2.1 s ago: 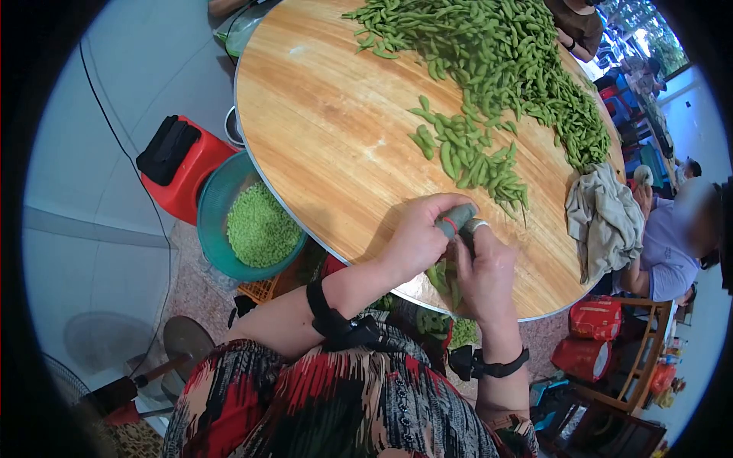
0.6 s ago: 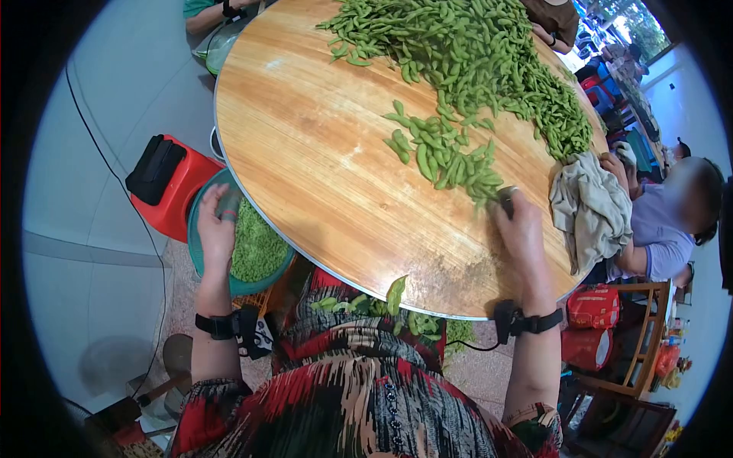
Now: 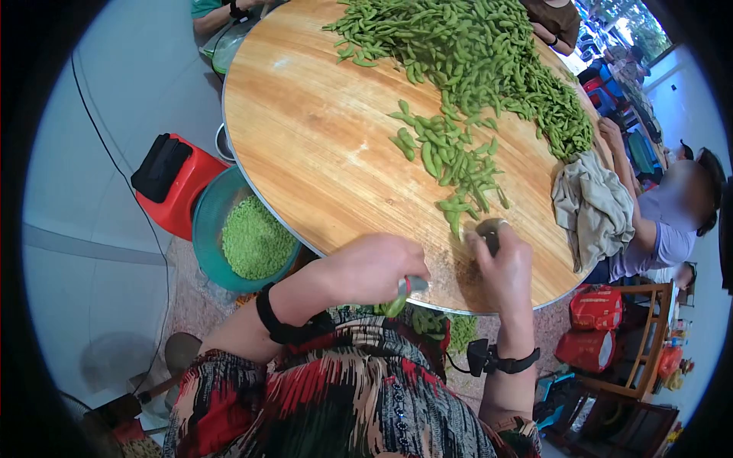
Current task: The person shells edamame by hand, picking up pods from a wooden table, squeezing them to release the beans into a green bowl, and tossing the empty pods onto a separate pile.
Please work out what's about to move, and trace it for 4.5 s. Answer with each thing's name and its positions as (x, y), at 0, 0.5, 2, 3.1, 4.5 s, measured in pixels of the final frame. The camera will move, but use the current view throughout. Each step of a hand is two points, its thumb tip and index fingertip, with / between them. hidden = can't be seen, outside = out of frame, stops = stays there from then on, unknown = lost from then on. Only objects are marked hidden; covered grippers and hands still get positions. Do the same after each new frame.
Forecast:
small dark shelling knife: (490, 238) (493, 236) (468, 259) (452, 264) (464, 258)
green edamame pod: hidden (424, 200) (424, 200) hidden (446, 235)
left hand: (412, 273)/(427, 261) (449, 238)/(451, 227) (452, 251)/(459, 239) (420, 218)/(429, 205) (450, 257)/(450, 251)
right hand: (472, 238)/(486, 236) (476, 233)/(473, 229) (466, 249)/(457, 254) (435, 265)/(427, 264) (452, 255)/(445, 262)

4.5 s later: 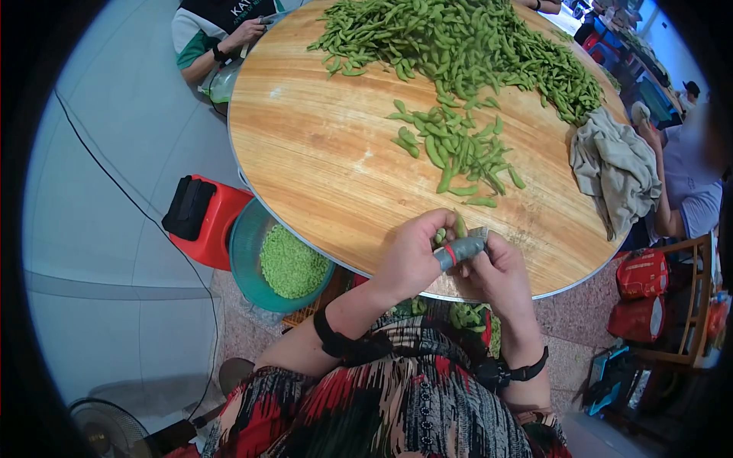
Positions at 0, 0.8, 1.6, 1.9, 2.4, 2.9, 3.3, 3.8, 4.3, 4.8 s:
small dark shelling knife: (481, 246) (493, 237) (489, 244) (486, 288) hidden hidden hidden (472, 259) (484, 242) (494, 225)
green edamame pod: (460, 226) (466, 236) (463, 251) (465, 274) (465, 296) hidden hidden hidden hidden hidden
green edamame pod: (481, 202) (481, 202) (481, 202) (481, 202) (481, 202) (487, 197) (477, 214) (459, 242) (460, 223) (461, 237)
left hand: (465, 247)/(465, 241) (466, 251)/(471, 213) (460, 262)/(465, 233) (467, 264)/(479, 250) (434, 225)/(443, 220) (451, 218)/(462, 204) (459, 221)/(460, 221) (458, 218)/(458, 222) (470, 243)/(468, 234) (461, 240)/(471, 212)
right hand: (468, 245)/(463, 253) (474, 237)/(475, 240) (474, 244)/(471, 248) (489, 242)/(482, 246) (478, 284)/(477, 283) (492, 204)/(501, 198) (474, 224)/(471, 245) (474, 248)/(462, 265) (473, 240)/(467, 248) (476, 224)/(479, 208)

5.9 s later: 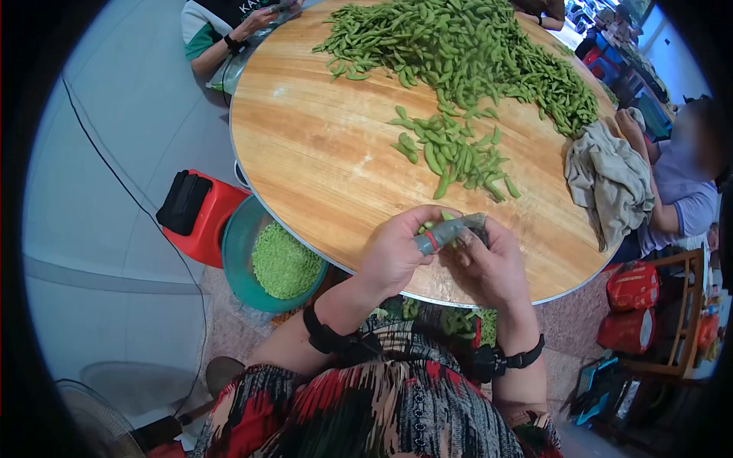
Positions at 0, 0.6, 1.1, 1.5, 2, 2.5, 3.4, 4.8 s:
small dark shelling knife: (480, 236) (467, 268) (474, 242) (479, 223) (464, 229) (464, 239) (464, 255) (474, 234)
green edamame pod: (449, 219) (453, 245) (454, 225) (449, 235) (446, 263) hidden hidden hidden
green edamame pod: (442, 185) (442, 185) (442, 185) (442, 185) (442, 185) (440, 194) (442, 239) hidden
left hand: (441, 232)/(446, 216) (452, 238)/(457, 239) (458, 239)/(461, 218) (449, 244)/(460, 200) (414, 209)/(421, 197) (409, 200)/(413, 182) (449, 216)/(449, 221) (456, 226)/(459, 210)
right hand: (462, 231)/(460, 237) (469, 249)/(459, 266) (475, 239)/(466, 248) (457, 224)/(458, 210) (451, 235)/(450, 231) (451, 206)/(462, 202) (461, 240)/(449, 252) (462, 231)/(474, 236)

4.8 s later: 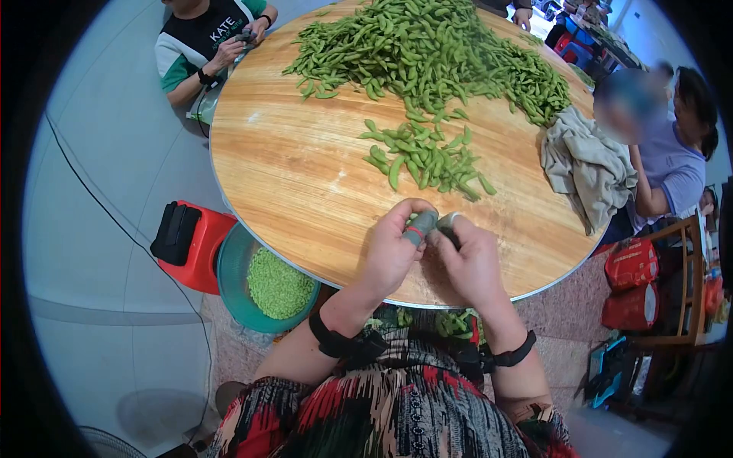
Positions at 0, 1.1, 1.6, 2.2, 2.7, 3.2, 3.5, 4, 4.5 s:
small dark shelling knife: (449, 236) (457, 267) (461, 269) (469, 214) (455, 271) (454, 270) (453, 270) (462, 253) (469, 236)
green edamame pod: (467, 191) (438, 244) (445, 252) (424, 257) (428, 283) (428, 283) (428, 283) (428, 283) hidden
green edamame pod: (486, 184) (486, 184) (486, 184) (456, 208) (442, 251) (430, 234) (434, 255) (426, 225) hidden
left hand: (430, 230)/(432, 214) (430, 234)/(427, 234) (435, 238)/(437, 237) (418, 250)/(427, 238) (427, 241)/(439, 230) (433, 236)/(430, 231) (430, 239)/(439, 242) (434, 240)/(437, 217) (436, 259)/(449, 226)
right hand: (437, 234)/(449, 238) (455, 248)/(445, 270) (457, 247)/(448, 260) (464, 219)/(475, 213) (449, 247)/(440, 257) (447, 247)/(443, 268) (450, 249)/(443, 261) (453, 240)/(447, 249) (452, 238)/(453, 223)

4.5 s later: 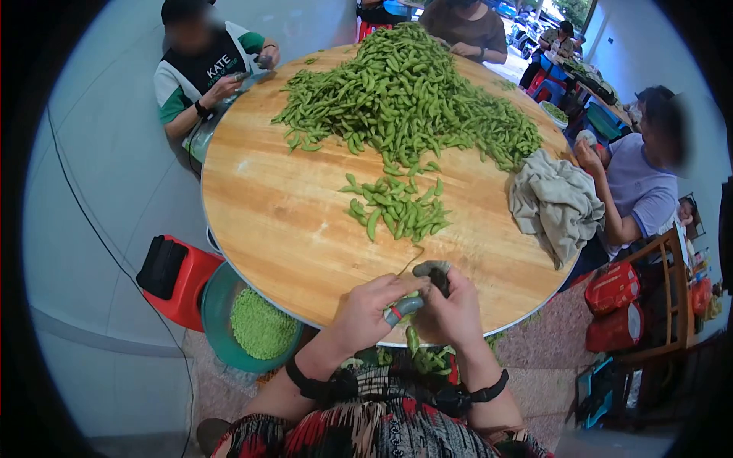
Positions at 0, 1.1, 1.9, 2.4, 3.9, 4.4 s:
small dark shelling knife: (439, 281) (444, 238) (429, 316) (425, 309) (436, 300) (451, 291)
green edamame pod: hidden (424, 241) (409, 297) (413, 294) hidden (434, 322)
left hand: (409, 301)/(420, 273) (235, 290)/(233, 271) (406, 284)/(407, 280) (412, 287)/(413, 288) (405, 315)/(413, 303) (395, 294)/(397, 295)
right hand: (423, 282)/(424, 270) (438, 244)/(447, 235) (430, 295)/(421, 318) (420, 297)/(416, 309) (424, 296)/(425, 285) (434, 291)/(433, 281)

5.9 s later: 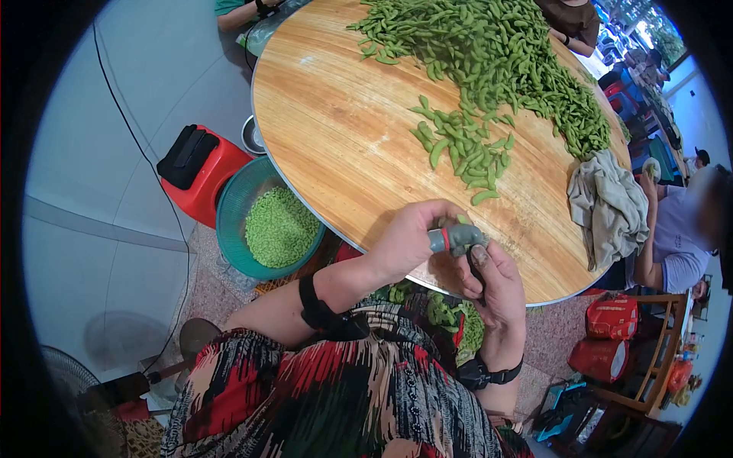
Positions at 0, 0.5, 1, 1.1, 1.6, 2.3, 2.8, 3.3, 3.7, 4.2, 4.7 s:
small dark shelling knife: (473, 266) (481, 251) (488, 238) (487, 241) hidden hidden hidden hidden (477, 263) (487, 251) (496, 239)
green edamame pod: (464, 221) (461, 228) (461, 234) (461, 233) (461, 237) (467, 231) (427, 265) (427, 265) (427, 265) hidden hidden
green edamame pod: (483, 197) (483, 197) (483, 197) (483, 197) (483, 197) (483, 197) (482, 193) (481, 234) (469, 237) (459, 216) (468, 218)
left hand: (465, 234)/(469, 231) (466, 241)/(472, 227) (459, 242)/(478, 199) (457, 244)/(470, 192) (457, 248)/(480, 203) (453, 219)/(460, 219) (416, 152)/(421, 145) (472, 224)/(478, 220) (471, 220)/(471, 225) (474, 238)/(469, 227) (463, 237)/(466, 216)
right hand: (478, 246)/(464, 254) (474, 244)/(465, 250) (472, 233)/(469, 232) (471, 235)/(468, 235) (476, 232)/(468, 229) (487, 226)/(485, 225) (476, 201)/(493, 208) (487, 238)/(484, 235) (482, 246)/(470, 256) (474, 245)/(465, 249) (479, 233)/(476, 236)

